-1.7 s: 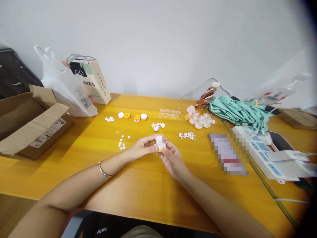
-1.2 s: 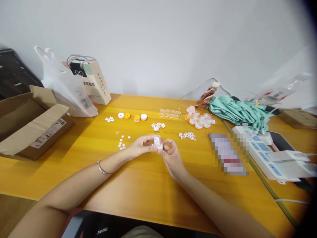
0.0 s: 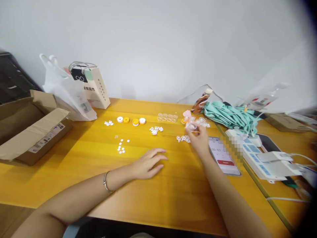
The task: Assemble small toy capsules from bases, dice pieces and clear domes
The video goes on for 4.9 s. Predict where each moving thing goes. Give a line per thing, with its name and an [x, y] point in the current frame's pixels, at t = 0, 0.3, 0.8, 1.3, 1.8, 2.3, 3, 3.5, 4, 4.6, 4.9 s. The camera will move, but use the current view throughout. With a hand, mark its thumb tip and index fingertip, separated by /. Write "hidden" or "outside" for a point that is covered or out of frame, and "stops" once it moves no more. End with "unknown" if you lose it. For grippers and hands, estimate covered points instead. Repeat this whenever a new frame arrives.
assembled clear-domed dice capsule: [191, 126] [207, 129] [203, 130] stops
small white gear: hidden hidden hidden hidden hidden [103, 120] [130, 140] [155, 159] [155, 159] hidden hidden
white round base plate: [120, 119] [120, 119] [120, 119] [120, 119] [120, 119] [120, 119] [120, 119] [120, 119] [120, 119] [156, 157] [155, 160]
left hand: [162, 166]/[168, 159] [162, 167]/[169, 161] [162, 169]/[169, 164] [161, 160]/[164, 161] [101, 121]/[104, 117] [103, 118]/[105, 118] [157, 159]/[156, 159] [129, 122]/[130, 118] [122, 121]/[123, 119] [159, 164]/[161, 156] [159, 167]/[159, 158]
right hand: [187, 128]/[191, 124] [203, 130]/[207, 125] [201, 130]/[207, 122] [161, 157]/[154, 152] [160, 157]/[154, 151] [160, 157]/[155, 151] [158, 161]/[155, 152] [158, 161]/[155, 153] [158, 161]/[155, 152] [160, 162]/[157, 148] [165, 160]/[158, 147]

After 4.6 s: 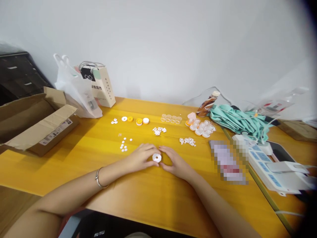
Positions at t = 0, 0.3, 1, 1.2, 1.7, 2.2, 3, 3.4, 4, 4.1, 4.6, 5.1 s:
tiny translucent part: [120, 135] [120, 135] [120, 135] [120, 135] [120, 135] [120, 134] [146, 147] [155, 154] [153, 154] [153, 154] [155, 152] hidden
left hand: [160, 165]/[162, 157] [159, 168]/[160, 159] [150, 155]/[151, 144] [128, 130]/[129, 130] [120, 134]/[120, 134] [119, 133]/[120, 135] [144, 147]/[145, 147] [153, 158]/[156, 156] [151, 157]/[155, 154] [151, 159]/[155, 155] [152, 155]/[157, 153] [150, 154]/[157, 152]
right hand: [161, 163]/[159, 149] [166, 161]/[160, 148] [157, 164]/[155, 155] [158, 162]/[155, 155] [158, 163]/[156, 150] [158, 163]/[156, 151] [157, 160]/[156, 153] [156, 160]/[155, 153] [156, 162]/[156, 148] [157, 161]/[156, 149] [158, 156]/[157, 151] [159, 154]/[155, 154]

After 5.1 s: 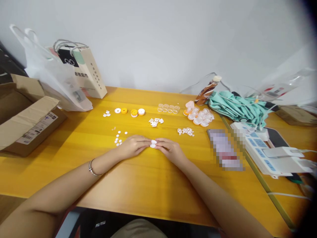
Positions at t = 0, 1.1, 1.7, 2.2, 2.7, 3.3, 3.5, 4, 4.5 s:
tiny white disc: [126, 133] [126, 133] [126, 133] [126, 133] [126, 133] [145, 143] [150, 145] [150, 145] hidden
left hand: [147, 147]/[154, 145] [146, 149]/[154, 145] [147, 150]/[153, 146] [142, 143]/[148, 138] [127, 133]/[126, 134] [142, 143]/[145, 144] [149, 149]/[153, 148] [146, 146]/[150, 146] [141, 142]/[144, 140]
right hand: [156, 147]/[153, 147] [157, 149]/[151, 147] [157, 149]/[151, 147] [156, 149]/[153, 147] [155, 150]/[154, 139] [154, 150]/[152, 141] [154, 150]/[152, 141] [153, 151]/[152, 142] [154, 151]/[152, 144]

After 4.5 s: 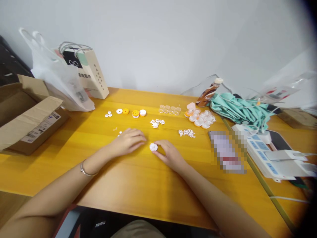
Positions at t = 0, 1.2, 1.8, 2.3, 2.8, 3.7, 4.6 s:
tiny white disc: hidden [127, 140] [152, 145] hidden hidden hidden hidden
left hand: [142, 143]/[145, 141] [127, 140]/[128, 144] [152, 151]/[155, 147] [150, 151]/[154, 150] [150, 151]/[154, 150] [153, 152]/[155, 145] [153, 152]/[154, 150]
right hand: [155, 151]/[153, 145] [163, 146]/[162, 142] [161, 150]/[157, 148] [160, 150]/[155, 150] [160, 151]/[155, 151] [156, 152]/[155, 145] [155, 151]/[156, 145]

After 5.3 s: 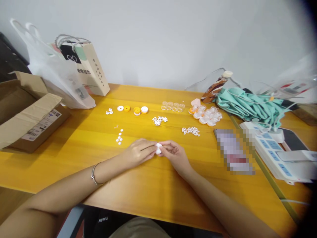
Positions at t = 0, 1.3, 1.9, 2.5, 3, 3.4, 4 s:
white round base plate: [158, 149] [158, 146] [160, 143] [160, 143] [162, 142] [164, 147] [163, 148]
orange round capsule base: [137, 110] [137, 110] [137, 110] [139, 108] [145, 114] [148, 137] [154, 145]
left hand: [154, 154]/[159, 149] [154, 151]/[157, 143] [138, 112]/[137, 107] [141, 111]/[140, 104] [143, 116]/[140, 116] [150, 145]/[149, 131] [152, 153]/[156, 139]
right hand: [160, 147]/[159, 144] [159, 152]/[159, 141] [160, 148]/[160, 138] [160, 148]/[160, 139] [162, 148]/[163, 137] [164, 154]/[165, 140] [162, 155]/[162, 143]

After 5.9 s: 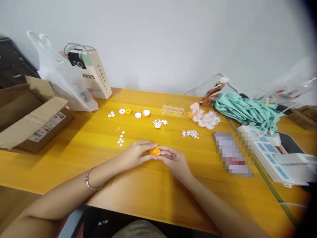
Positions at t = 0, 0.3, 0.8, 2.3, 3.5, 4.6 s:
white dotted dice pieces: [184, 134] [184, 134] [184, 134] [163, 146] [162, 145] [156, 154]
left hand: [156, 157]/[161, 146] [155, 153]/[160, 143] [154, 152]/[160, 142] [153, 138]/[156, 137] [151, 139]/[145, 140] [151, 159]/[157, 149]
right hand: [157, 156]/[156, 148] [158, 151]/[159, 144] [181, 134]/[183, 134] [164, 147]/[165, 146] [164, 146]/[163, 144] [159, 158]/[160, 152]

